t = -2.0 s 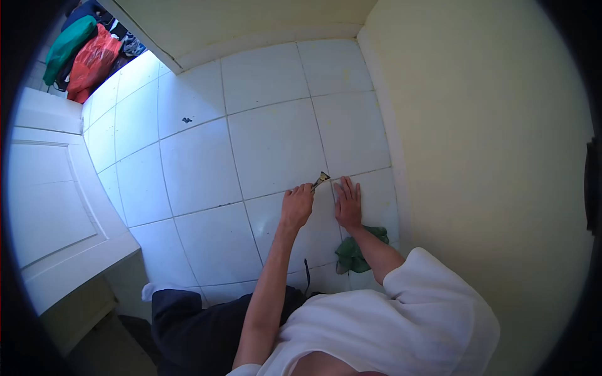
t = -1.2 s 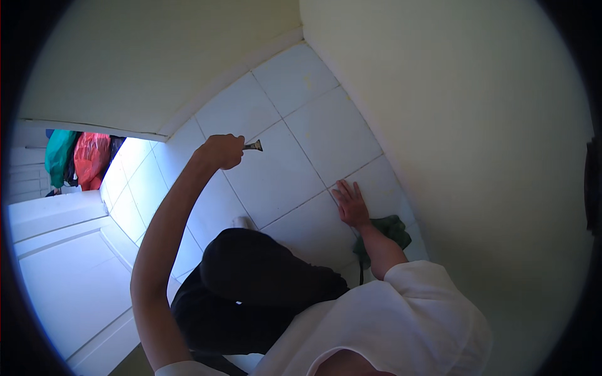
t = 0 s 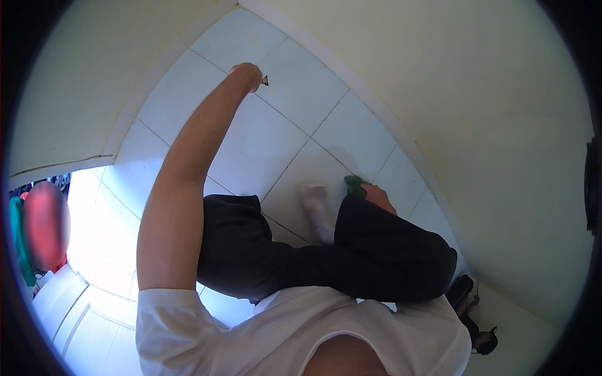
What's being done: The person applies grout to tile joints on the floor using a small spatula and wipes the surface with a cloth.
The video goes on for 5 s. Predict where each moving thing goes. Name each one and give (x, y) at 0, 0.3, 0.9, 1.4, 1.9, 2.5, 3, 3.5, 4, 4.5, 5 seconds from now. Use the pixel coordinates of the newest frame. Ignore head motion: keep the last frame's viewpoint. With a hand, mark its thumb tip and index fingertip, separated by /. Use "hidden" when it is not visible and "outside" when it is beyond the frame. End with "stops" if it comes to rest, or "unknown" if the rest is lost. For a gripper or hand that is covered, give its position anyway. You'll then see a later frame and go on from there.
small metal spatula: (263, 81) (270, 79) (292, 71) (310, 85) (300, 102) (304, 113) (342, 148) (331, 129) (346, 128) stops
left hand: (242, 93)/(243, 91) (249, 89)/(251, 87) (290, 88)/(283, 90) (318, 107)/(311, 104) (319, 122)/(304, 117) (308, 138)/(303, 128) (274, 158)/(282, 146) (260, 158)/(269, 145) stops
right hand: (355, 198)/(361, 187) (376, 198)/(378, 189) (316, 110)/(314, 118) (333, 87)/(292, 91) (311, 100)/(281, 108) (308, 113)/(290, 120) (343, 152)/(344, 152) (337, 138)/(334, 127) (349, 138)/(347, 125) stops

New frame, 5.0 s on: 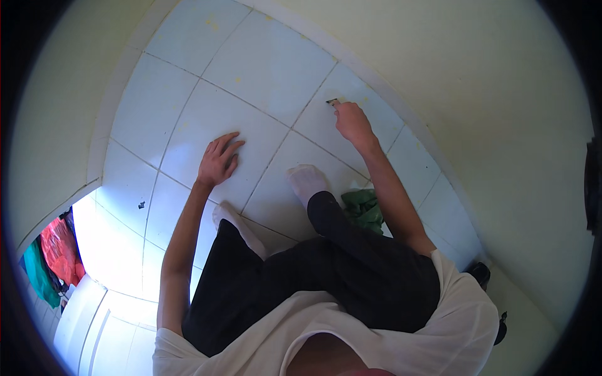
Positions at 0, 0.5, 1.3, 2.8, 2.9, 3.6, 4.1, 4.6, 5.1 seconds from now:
right hand: (339, 116)/(336, 106) (350, 116)/(343, 100) (336, 119)/(333, 103) (335, 107)/(333, 98) (336, 108)/(335, 99) (333, 109)/(334, 97) (335, 112)/(339, 105) (340, 112)/(346, 114) (343, 108)/(346, 108)

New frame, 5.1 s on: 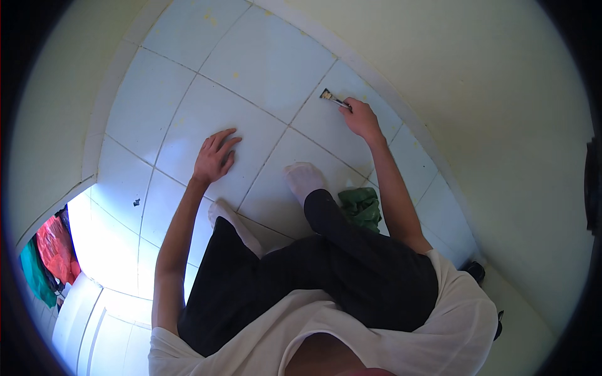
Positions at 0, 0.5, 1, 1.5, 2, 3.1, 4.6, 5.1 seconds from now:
small metal spatula: (336, 101) (334, 104) (333, 111) (318, 145) (322, 130) (331, 123) stops
left hand: (231, 154)/(239, 139) (231, 154)/(239, 138) (232, 153)/(240, 138) (233, 154)/(240, 138) (233, 153)/(240, 139) (282, 173)/(284, 167) (298, 185)/(292, 178) (292, 180)/(288, 178)
right hand: (342, 106)/(345, 105) (339, 106)/(345, 112) (331, 117)/(331, 128) (317, 150)/(317, 159) (320, 133)/(316, 139) (324, 128)/(319, 130) (325, 127)/(314, 130) (324, 128)/(314, 132)

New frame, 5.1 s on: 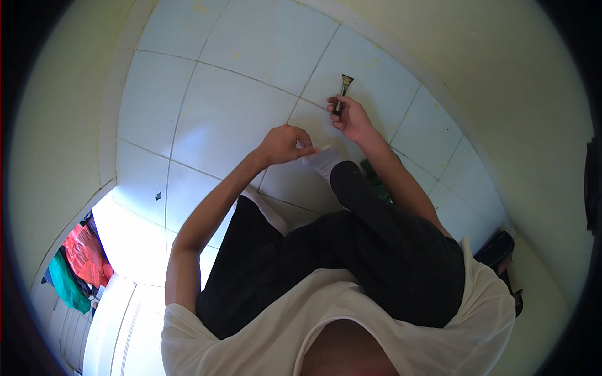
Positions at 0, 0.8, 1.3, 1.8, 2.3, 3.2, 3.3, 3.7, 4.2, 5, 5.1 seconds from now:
small metal spatula: (343, 92) (345, 85) (344, 73) (343, 73) (341, 75) (341, 74) (344, 69) stops
left hand: (310, 152)/(306, 151) (303, 141)/(298, 137) stops
right hand: (338, 96)/(328, 101) (341, 83)/(336, 96) (341, 71)/(337, 84) (341, 69)/(338, 83) (340, 70)/(338, 84) (340, 69)/(338, 82) (342, 66)/(340, 80) stops

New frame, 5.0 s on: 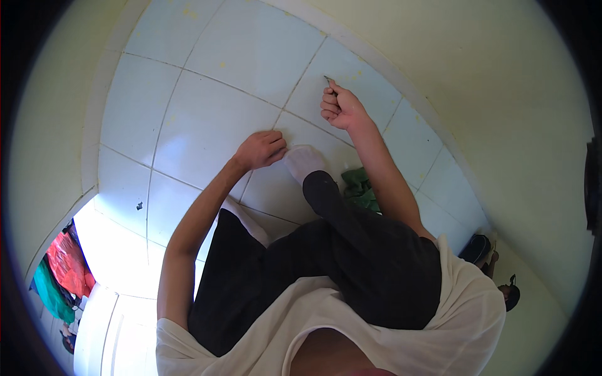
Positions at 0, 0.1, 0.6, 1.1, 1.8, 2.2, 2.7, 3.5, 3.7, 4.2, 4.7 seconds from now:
small metal spatula: (330, 84) (331, 83) (331, 84) (329, 81) (331, 93) (349, 92) (345, 94) (345, 91) (341, 92) (338, 87) (339, 85)
right hand: (330, 79)/(330, 92) (328, 79)/(327, 92) (329, 78)/(328, 92) (327, 76)/(327, 91) (330, 89)/(330, 106) (348, 98)/(351, 110) (345, 103)/(350, 105) (346, 101)/(344, 88) (341, 100)/(340, 88) (339, 93)/(337, 81) (339, 90)/(337, 81)

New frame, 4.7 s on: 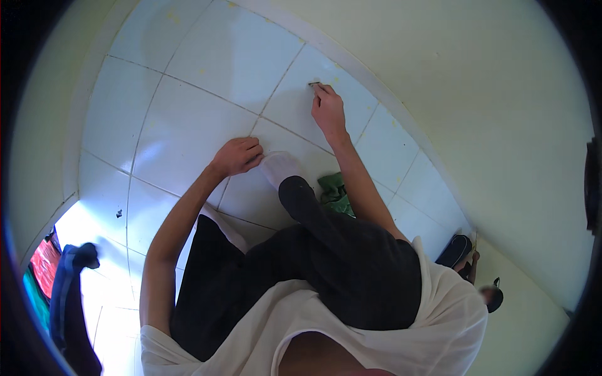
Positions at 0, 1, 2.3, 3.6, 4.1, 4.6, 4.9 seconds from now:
small metal spatula: (316, 91) (315, 96) (320, 100) (323, 101) (328, 91) stops
right hand: (316, 96)/(314, 87) (316, 100)/(313, 91) (321, 105)/(319, 93) (323, 109)/(318, 96) (327, 102)/(323, 88) (328, 100)/(324, 87) (327, 105)/(322, 92)

